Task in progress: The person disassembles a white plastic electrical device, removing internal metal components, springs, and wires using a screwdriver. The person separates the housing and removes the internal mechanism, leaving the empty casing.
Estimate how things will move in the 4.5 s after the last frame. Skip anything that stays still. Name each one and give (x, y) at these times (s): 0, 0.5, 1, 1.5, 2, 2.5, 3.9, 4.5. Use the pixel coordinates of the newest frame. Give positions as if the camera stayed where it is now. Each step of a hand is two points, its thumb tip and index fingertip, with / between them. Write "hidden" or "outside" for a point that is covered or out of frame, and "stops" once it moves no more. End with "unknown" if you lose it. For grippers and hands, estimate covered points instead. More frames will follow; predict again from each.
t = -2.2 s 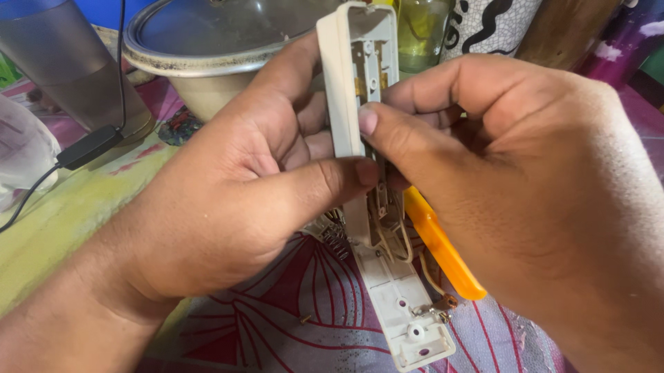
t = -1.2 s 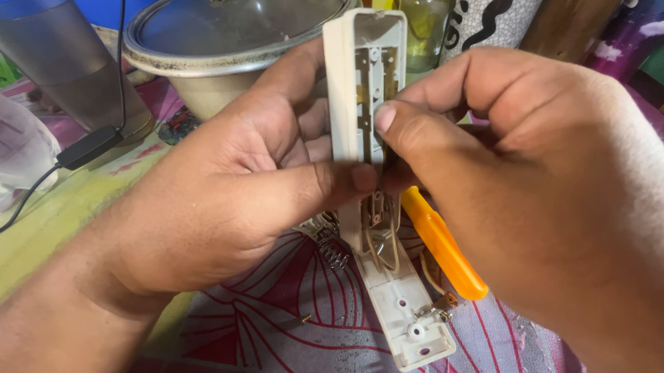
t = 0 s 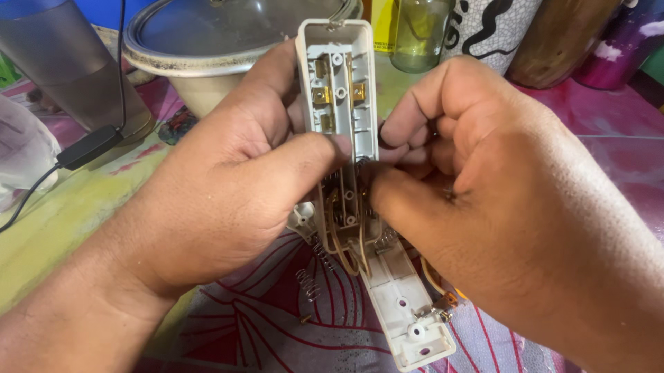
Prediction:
left hand: (338, 149)/(363, 54) (334, 146)/(360, 49) (338, 144)/(356, 50) (334, 142)/(357, 51) (340, 140)/(355, 58) (353, 146)/(357, 60) (349, 145)/(349, 63) (334, 139)/(338, 78)
right hand: (378, 182)/(392, 146) (373, 185)/(393, 154) (373, 184)/(398, 153) (378, 184)/(403, 154) (375, 187)/(403, 149) (381, 185)/(416, 147) (406, 166)/(431, 137) (372, 175)/(366, 155)

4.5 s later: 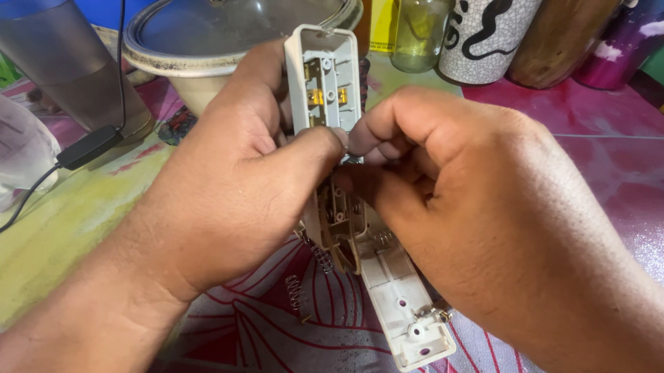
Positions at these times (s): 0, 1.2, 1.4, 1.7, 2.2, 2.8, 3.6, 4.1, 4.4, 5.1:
white power strip housing with brass contacts: (329, 133) (307, 121) (309, 116) (308, 110) (315, 111) (312, 109) (319, 106) (344, 94) stops
small metal coil spring: hidden (293, 160) (300, 152) (303, 150) hidden hidden (320, 151) (345, 131) (343, 132) (339, 133)
left hand: (333, 139)/(337, 78) (302, 81)/(322, 44) (295, 72)/(314, 43) (302, 58)/(295, 2) outside/(300, 27) outside/(321, 34) (279, 33)/(324, 8) (315, 137)/outside (318, 143)/outside (314, 140)/outside
right hand: (372, 176)/(365, 155) (364, 214)/(370, 205) (380, 186)/(398, 194) (307, 237)/(364, 144) (350, 195)/(334, 197) (384, 190)/(384, 199) (370, 181)/(383, 189) (371, 160)/(386, 162) (354, 174)/(376, 168) (359, 174)/(377, 165)

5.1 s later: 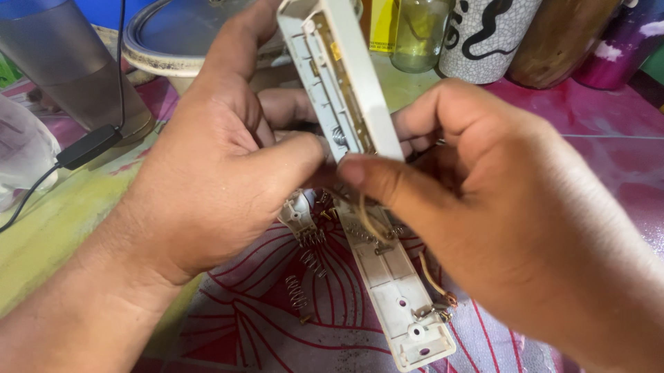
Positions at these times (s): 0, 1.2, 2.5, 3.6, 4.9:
white power strip housing with brass contacts: (344, 102) (337, 103) (340, 105) (331, 106) (368, 99)
left hand: (315, 143)/outside (322, 143)/(286, 2) (327, 141)/outside (317, 141)/(289, 27) (364, 163)/(344, 143)
right hand: (359, 176)/(377, 168) (354, 181)/(379, 169) (361, 184)/(376, 166) (350, 183)/(363, 166) (379, 151)/(401, 156)

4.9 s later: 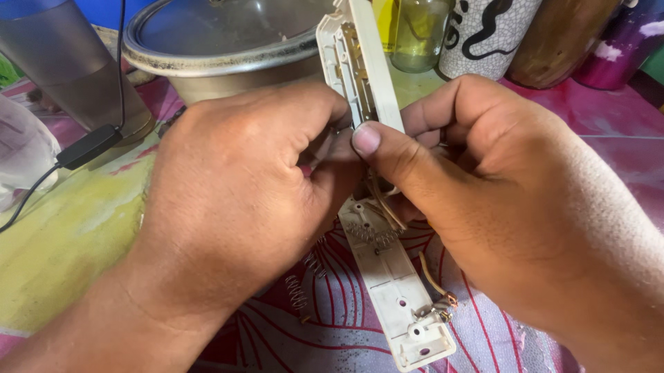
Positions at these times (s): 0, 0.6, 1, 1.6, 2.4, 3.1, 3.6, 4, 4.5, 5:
white power strip housing with brass contacts: (366, 95) (358, 92) (357, 86) (362, 86) (352, 90) (340, 99) (367, 90) (365, 93) (365, 86) (329, 112)
left hand: (363, 159)/(342, 139) (325, 125)/(329, 113) (333, 131)/(344, 124) (345, 120)/(345, 104) (331, 122)/(332, 121) (334, 141)/(318, 144) (340, 136)/(344, 114) (360, 156)/(345, 125) (296, 84)/(288, 68) outside/(315, 60)
right hand: (378, 147)/(400, 153) (376, 133)/(391, 142) (368, 146)/(386, 140) (383, 130)/(395, 138) (371, 149)/(382, 143) (364, 176)/(386, 152) (386, 141)/(398, 147) (392, 143)/(402, 152) (410, 121)/(395, 145) (410, 128)/(387, 128)

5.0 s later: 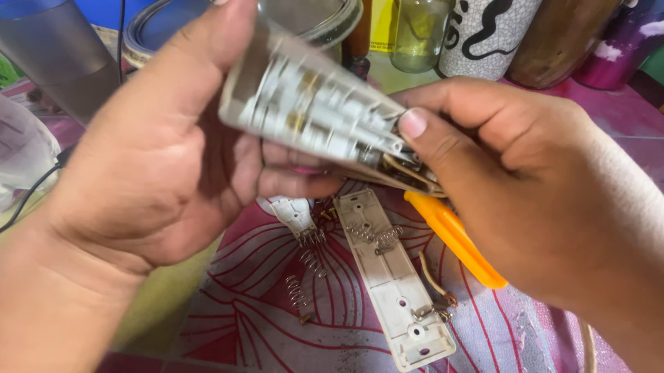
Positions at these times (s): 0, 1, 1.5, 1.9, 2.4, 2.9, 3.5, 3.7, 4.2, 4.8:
white power strip housing with brass contacts: (327, 116) (291, 167) (287, 161) (293, 168) (298, 173) (301, 170) (305, 158) (305, 163) (312, 154) (315, 155)
small metal coil spring: (343, 134) (320, 172) (320, 172) (320, 172) (326, 178) (330, 170) (334, 161) (335, 160) (337, 159) hidden
left hand: (245, 4)/(313, 66) (285, 113)/(332, 121) (281, 100)/(325, 107) (289, 112)/(330, 116) (292, 123)/(331, 126) (296, 123)/(327, 121) (299, 113)/(321, 111) (298, 118)/(309, 113) (306, 113)/(329, 114) (315, 113)/(339, 114)
right hand: (407, 131)/(385, 131) (343, 197)/(338, 167) (347, 184)/(338, 159) (340, 199)/(343, 189) (352, 196)/(352, 168) (361, 194)/(358, 179) (354, 163)/(354, 136) (371, 173)/(372, 151) (352, 179)/(363, 150) (344, 196)/(361, 170)

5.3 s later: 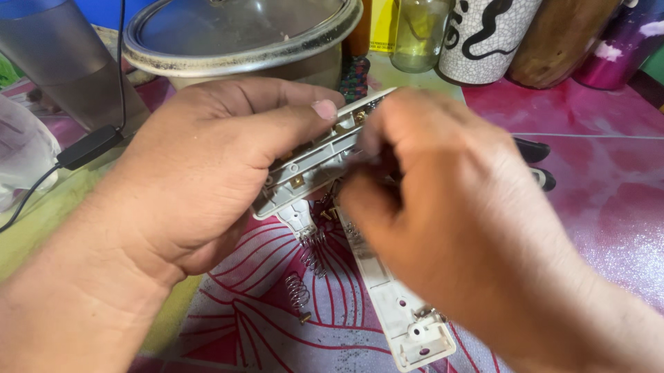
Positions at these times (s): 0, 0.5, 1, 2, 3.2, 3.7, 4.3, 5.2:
white power strip housing with brass contacts: (324, 152) (325, 148) (312, 142) (303, 142) (292, 147) (291, 149) (292, 143) (298, 145)
small metal coil spring: hidden (366, 144) (364, 170) (359, 226) stops
left hand: (322, 111)/(342, 113) (323, 103)/(345, 106) (300, 97)/(317, 98) (307, 99)/(305, 109) (268, 65)/(282, 113) (270, 67)/(283, 111) (267, 66)/(286, 111) (298, 121)/(266, 120)
right hand: (355, 178)/(385, 157) (376, 143)/(393, 140) (388, 187)/(409, 170) (389, 136)/(397, 116) (389, 175)/(393, 171) (372, 182)/(378, 175) (373, 181)/(397, 155) (380, 160)/(389, 144)

